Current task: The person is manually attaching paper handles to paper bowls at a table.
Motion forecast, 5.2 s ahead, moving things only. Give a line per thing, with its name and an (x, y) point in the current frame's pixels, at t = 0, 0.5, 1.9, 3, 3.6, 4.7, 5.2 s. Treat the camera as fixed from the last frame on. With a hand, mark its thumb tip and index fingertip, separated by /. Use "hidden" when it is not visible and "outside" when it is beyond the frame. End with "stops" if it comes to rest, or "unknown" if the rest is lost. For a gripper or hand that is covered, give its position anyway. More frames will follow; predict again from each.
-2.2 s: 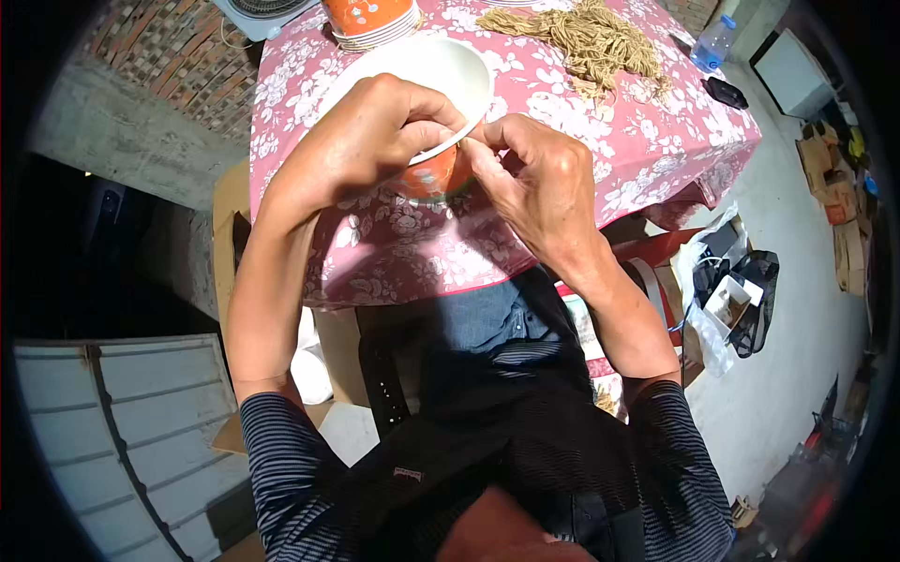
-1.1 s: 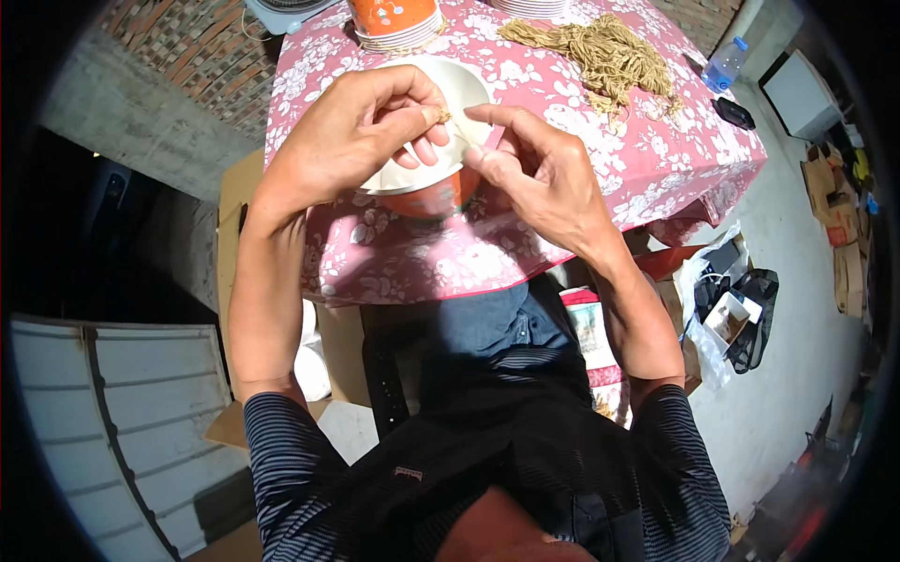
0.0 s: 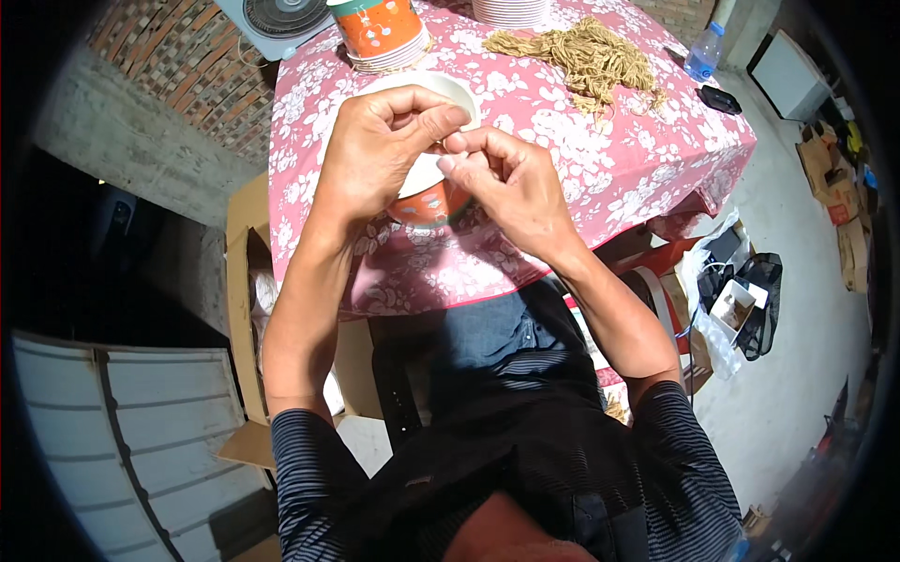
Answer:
orange paper bowl: (418, 157) (463, 145) (457, 139) (454, 127) (449, 134) (461, 139) (459, 143)
tan paper string handle: (442, 148) (508, 179) (514, 144) (536, 161) (534, 153) (523, 167) (529, 170)
left hand: (460, 116)/(463, 121) (493, 135)/(484, 129) (518, 126)/(513, 126) (541, 172)/(545, 132) (534, 158)/(535, 148) (511, 154)/(512, 143) (521, 159)/(524, 164)
right hand: (448, 162)/(445, 157) (537, 177)/(538, 172) (521, 152)/(519, 141) (554, 171)/(546, 180) (570, 146)/(548, 146) (529, 174)/(534, 170) (535, 170)/(537, 160)

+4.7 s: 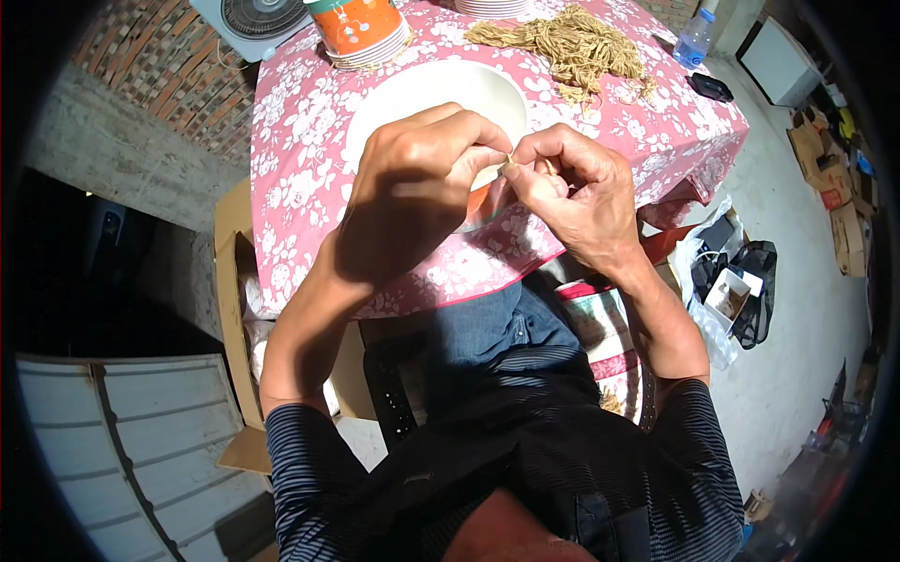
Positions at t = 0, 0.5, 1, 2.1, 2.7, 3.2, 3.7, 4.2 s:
orange paper bowl: (443, 136) (440, 141) (446, 142) (447, 145) (449, 134) (457, 123) (419, 127) (371, 103)
tan paper string handle: (509, 162) (515, 164) (521, 146) (540, 142) (547, 148) (583, 136) (562, 85) (443, 108)
left hand: (494, 151)/(495, 140) (504, 157)/(509, 160) (522, 144)/(519, 151) (506, 148)/(507, 140) (505, 162)/(504, 157) (509, 173)/(503, 169) (315, 114)/(321, 123) (277, 83)/(290, 47)
right hand: (515, 171)/(519, 167) (520, 166)/(523, 156) (529, 157)/(553, 128) (570, 145)/(561, 143) (589, 145)/(588, 139) (651, 123)/(649, 120) (646, 75)/(644, 86) (638, 54)/(609, 49)

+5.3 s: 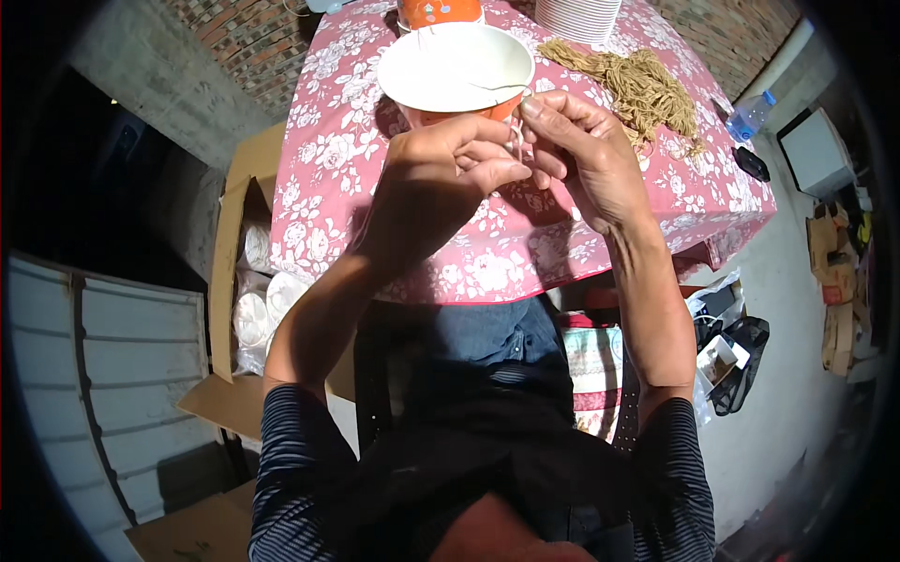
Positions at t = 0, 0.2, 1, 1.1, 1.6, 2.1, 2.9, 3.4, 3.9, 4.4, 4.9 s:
orange paper bowl: (457, 81) (457, 81) (457, 81) (457, 81) (457, 81) (459, 86) (464, 130) (464, 134) (469, 144) (471, 124) (475, 121)
tan paper string handle: (522, 112) (529, 126) (512, 147) (497, 164) (510, 149) (566, 114) (503, 80) (500, 82) (499, 91) (499, 155) (507, 155)
left hand: (519, 163)/(508, 151) (524, 159)/(516, 146) (477, 170)/(476, 189) (481, 179)/(477, 195) (487, 156)/(469, 133) (461, 104)/(466, 90) (433, 90)/(439, 83) (451, 84)/(452, 69) (451, 127)/(455, 88) (481, 164)/(480, 117) (492, 169)/(496, 127)
right hand: (531, 108)/(517, 118) (545, 104)/(530, 111) (559, 114)/(550, 120) (551, 132)/(556, 102) (527, 182)/(523, 184) (603, 111)/(596, 112) (504, 80)/(502, 92) (503, 81)/(507, 87) (507, 97)/(507, 102) (513, 167)/(521, 163) (520, 166)/(528, 165)

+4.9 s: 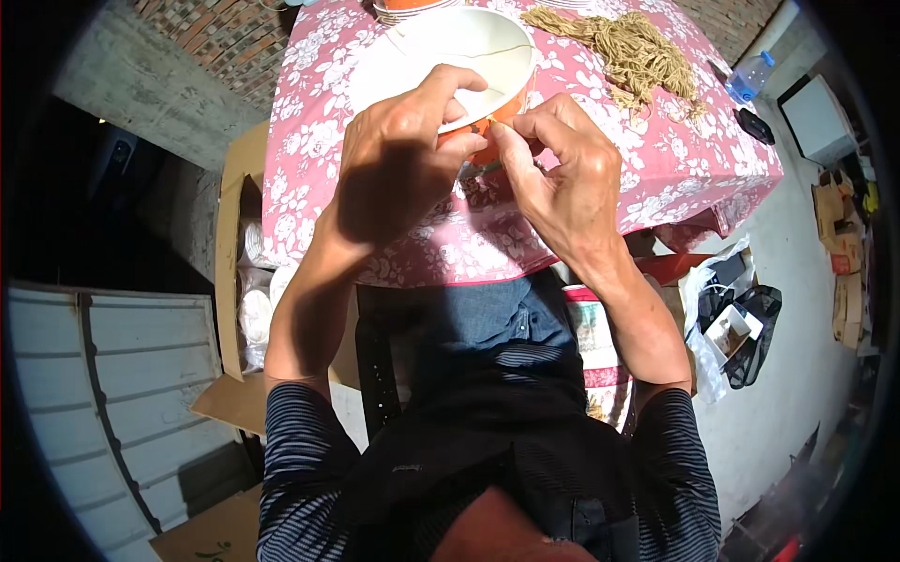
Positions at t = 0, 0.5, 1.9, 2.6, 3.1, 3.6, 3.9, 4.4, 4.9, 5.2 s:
orange paper bowl: (450, 87) (460, 88) (431, 99) (439, 94) (442, 91) (439, 92) (439, 91) (440, 95) (433, 96) (439, 92)
tan paper string handle: (492, 122) (502, 122) (486, 84) (526, 106) (526, 102) (517, 114) (531, 113) (517, 129) stops
left hand: (477, 138)/(477, 93) (477, 103)/(492, 97) (454, 66)/(461, 71) (506, 118)/(499, 120) (508, 101)/(507, 103) (512, 134)/(514, 102) (505, 124)/(507, 115) (499, 125)/(497, 125) (501, 123)/(489, 114) (497, 127)/(498, 115)
right hand: (506, 132)/(516, 131) (512, 132)/(525, 131) (501, 95)/(494, 96) (523, 88)/(527, 86) (529, 119)/(535, 110) (529, 133)/(533, 128) (533, 120)/(522, 117) (520, 140)/(524, 148) (522, 146)/(521, 146) (528, 142)/(522, 142)

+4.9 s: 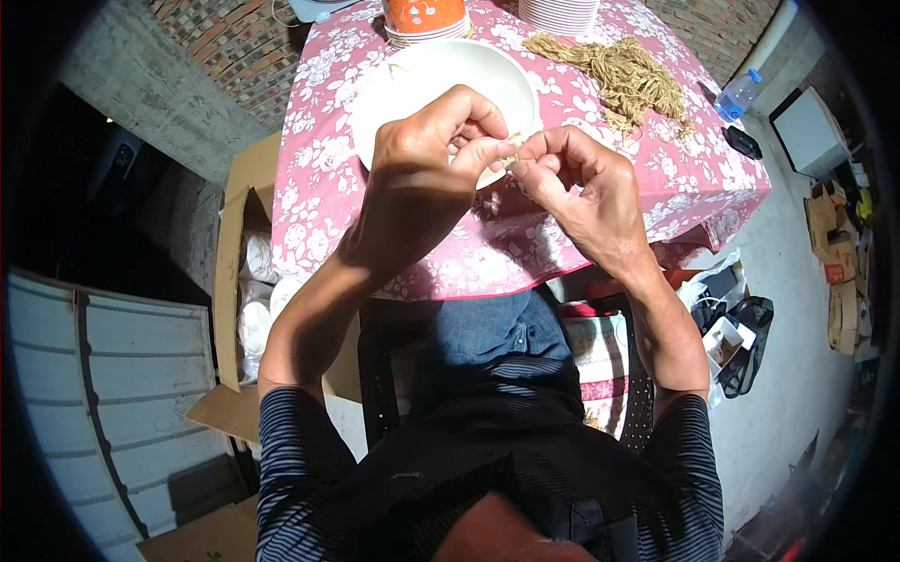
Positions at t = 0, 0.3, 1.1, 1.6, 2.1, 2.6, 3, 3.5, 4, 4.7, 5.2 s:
orange paper bowl: (447, 117) (453, 114) (483, 129) (488, 129) (474, 134) (495, 120) (431, 118) outside (421, 1) (409, 5) (409, 5)
tan paper string handle: (513, 148) (518, 149) (523, 154) (532, 154) (541, 130) (549, 105) (439, 73) outside (430, 51) hidden hidden
left hand: (506, 143)/(496, 135) (503, 147)/(503, 135) (510, 148)/(506, 155) (517, 145)/(513, 151) (524, 161)/(521, 149) (491, 152)/(493, 144) (379, 34)/(378, 29) outside outside outside unknown
right hand: (524, 165)/(523, 164) (529, 161)/(524, 161) (531, 157)/(529, 155) (547, 159)/(553, 156) (562, 138)/(558, 150) (603, 63)/(614, 66) (470, 194)/(495, 106) outside outside outside unknown

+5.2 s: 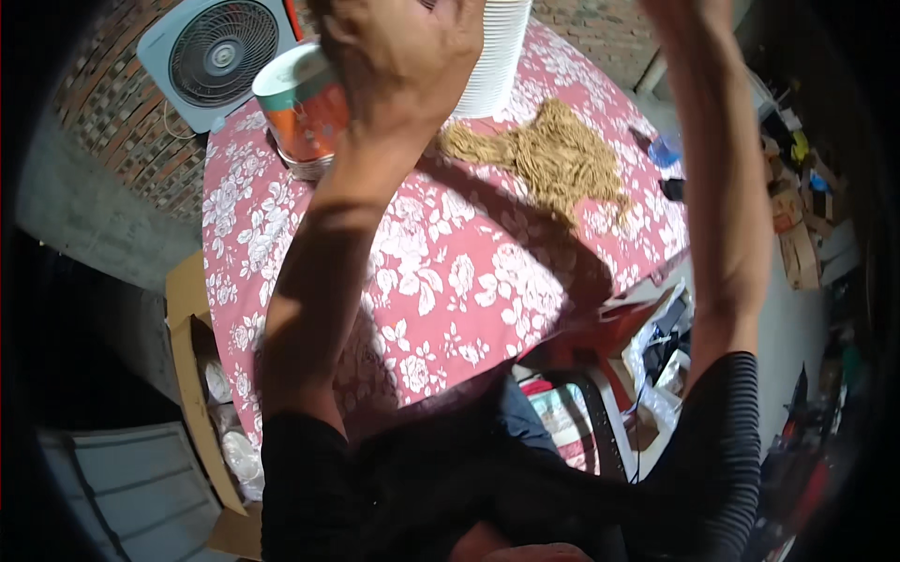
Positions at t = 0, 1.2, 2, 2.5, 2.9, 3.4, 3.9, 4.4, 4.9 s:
orange paper bowl: (337, 31) (372, 254) stops
tan paper string handle: hidden (528, 296) (542, 299) (492, 347) (500, 339) (472, 354) (497, 348) (543, 343) (524, 296)
left hand: outside (532, 304)/(519, 260) (526, 323)/(513, 324) (466, 365)/(463, 363) (447, 370)/(444, 369) (440, 373)/(441, 371) (425, 365)/(426, 368) (418, 360)/(424, 367) (415, 362)/(418, 362)

